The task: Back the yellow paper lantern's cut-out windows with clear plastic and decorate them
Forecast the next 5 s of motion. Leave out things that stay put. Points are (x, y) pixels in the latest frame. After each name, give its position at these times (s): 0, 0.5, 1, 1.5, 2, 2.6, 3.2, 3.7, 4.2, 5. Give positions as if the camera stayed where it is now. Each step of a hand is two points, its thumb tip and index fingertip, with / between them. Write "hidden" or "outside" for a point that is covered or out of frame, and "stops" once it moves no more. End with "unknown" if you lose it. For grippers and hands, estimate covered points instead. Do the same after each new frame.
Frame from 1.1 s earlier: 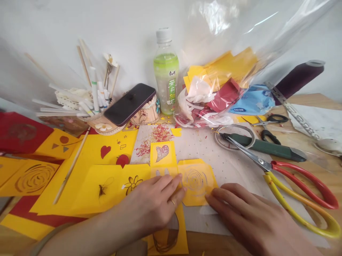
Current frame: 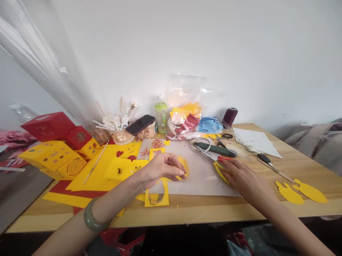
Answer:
large scissors with red and yellow handles: (220, 162) (244, 161) (251, 203) (255, 207) (255, 209) (239, 185) (223, 158) (217, 177) (217, 179) (217, 181)
small clear plastic sheet: (187, 166) (202, 153) (221, 146) (219, 158) (220, 163) (213, 158) (181, 146) (183, 146) (182, 145) (185, 150)
left hand: (187, 175)/(180, 171) (195, 159)/(186, 156) (213, 162)/(213, 155) (222, 171)/(219, 163) (226, 179)/(223, 171) (221, 171)/(212, 166) (178, 153)/(179, 148) (181, 151)/(180, 143) (182, 151)/(180, 144) (185, 158)/(184, 149)
right hand: (225, 168)/(221, 161) (239, 170)/(244, 167) (267, 230)/(238, 216) (267, 238)/(245, 224) (246, 232)/(254, 234) (226, 188)/(238, 201) (216, 166)/(224, 168) (213, 185)/(205, 183) unknown

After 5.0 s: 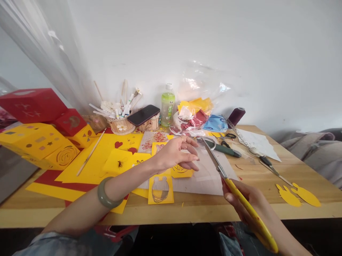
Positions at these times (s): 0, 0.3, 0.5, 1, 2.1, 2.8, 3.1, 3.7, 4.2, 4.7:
large scissors with red and yellow handles: (230, 183) (229, 169) (222, 162) stops
small clear plastic sheet: (200, 149) (196, 151) (188, 149) (182, 156) (180, 164) stops
left hand: (200, 158)/(197, 147) (192, 155)/(193, 152) (184, 154)/(188, 152) (177, 155)/(180, 149) (168, 168)/(170, 169) (167, 168)/(172, 167) (167, 168)/(173, 167) (168, 167)/(173, 166) (166, 168)/(173, 166) (167, 169)/(174, 169)
right hand: (218, 191)/(233, 203) (220, 174)/(228, 180) (224, 169)/(234, 174) (190, 154)/(189, 163) (189, 161)/(191, 155) (188, 157)/(191, 159) (190, 161)/(190, 160) (191, 164)/(190, 161) stops

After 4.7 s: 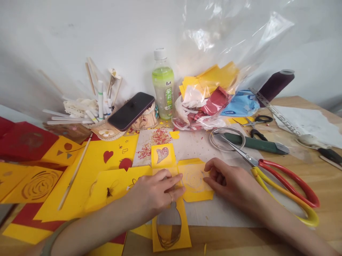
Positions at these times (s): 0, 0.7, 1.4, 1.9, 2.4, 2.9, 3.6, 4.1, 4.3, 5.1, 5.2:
right hand: (207, 177)/(207, 175) (208, 175)/(209, 178) (204, 184)/(203, 182) (202, 189)/(199, 175) (202, 189)/(200, 175) (207, 187)/(198, 174) (209, 189)/(200, 176) (209, 187)/(200, 175) (209, 188)/(200, 174) stops

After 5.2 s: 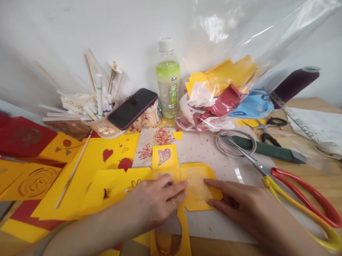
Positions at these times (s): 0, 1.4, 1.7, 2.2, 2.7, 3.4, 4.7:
small clear plastic sheet: (194, 184) (196, 183) (195, 184) (196, 186) (192, 187) (185, 180) hidden
left hand: (177, 198)/(186, 191) (177, 197)/(184, 193) (178, 196)/(183, 193) (176, 197)/(183, 192) (174, 193)/(183, 191) (166, 177)/(175, 176) unknown
right hand: (213, 198)/(204, 181) (217, 190)/(211, 183) (237, 190)/(218, 183) (244, 205)/(222, 193) (228, 199)/(218, 191) (223, 219)/(216, 226) unknown

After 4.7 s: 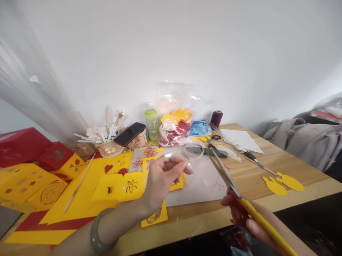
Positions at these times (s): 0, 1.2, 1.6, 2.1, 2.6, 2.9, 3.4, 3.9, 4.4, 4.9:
large scissors with red and yellow handles: (238, 198) (231, 202) (230, 200) (213, 173) (205, 169) stops
small clear plastic sheet: (192, 164) (201, 178) (201, 178) (195, 170) (195, 183) stops
left hand: (186, 161)/(184, 166) (196, 175)/(194, 181) (199, 180)/(196, 186) (193, 174)/(197, 174) (206, 189)/(211, 200) (207, 191)/(213, 201) (207, 193)/(214, 202) (207, 195)/(212, 202) (207, 192)/(212, 202) (209, 194)/(210, 204)
right hand: (235, 211)/(223, 205) (230, 219)/(227, 223) (222, 214)/(233, 227) (216, 181)/(214, 171) (191, 176)/(191, 181) (191, 176)/(192, 184) (191, 178)/(190, 183) (193, 178)/(190, 182) (194, 182)/(189, 184) (192, 185)/(190, 181)

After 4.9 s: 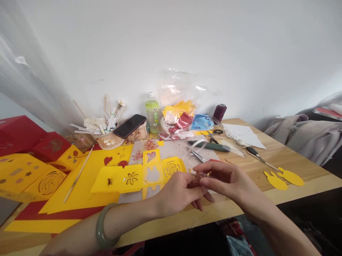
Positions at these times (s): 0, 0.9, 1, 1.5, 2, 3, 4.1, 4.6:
small clear plastic sheet: (198, 178) (200, 178) (199, 179) (187, 155) (174, 140) (177, 138) (185, 167) (184, 152)
thin clear protective film: hidden hidden hidden (209, 179) (237, 144) (184, 79) hidden hidden
left hand: (214, 188)/(214, 198) (204, 184)/(208, 189) (206, 184)/(209, 189) (188, 152)/(191, 161) (171, 139)/(175, 140) (173, 136)/(180, 143) (190, 169)/(195, 171) (189, 161)/(188, 160)
right hand: (197, 180)/(194, 175) (209, 178)/(199, 173) (207, 180)/(199, 175) (215, 182)/(212, 185) (238, 141)/(237, 144) (187, 74)/(183, 79) (184, 165)/(189, 171) (186, 149)/(186, 150)

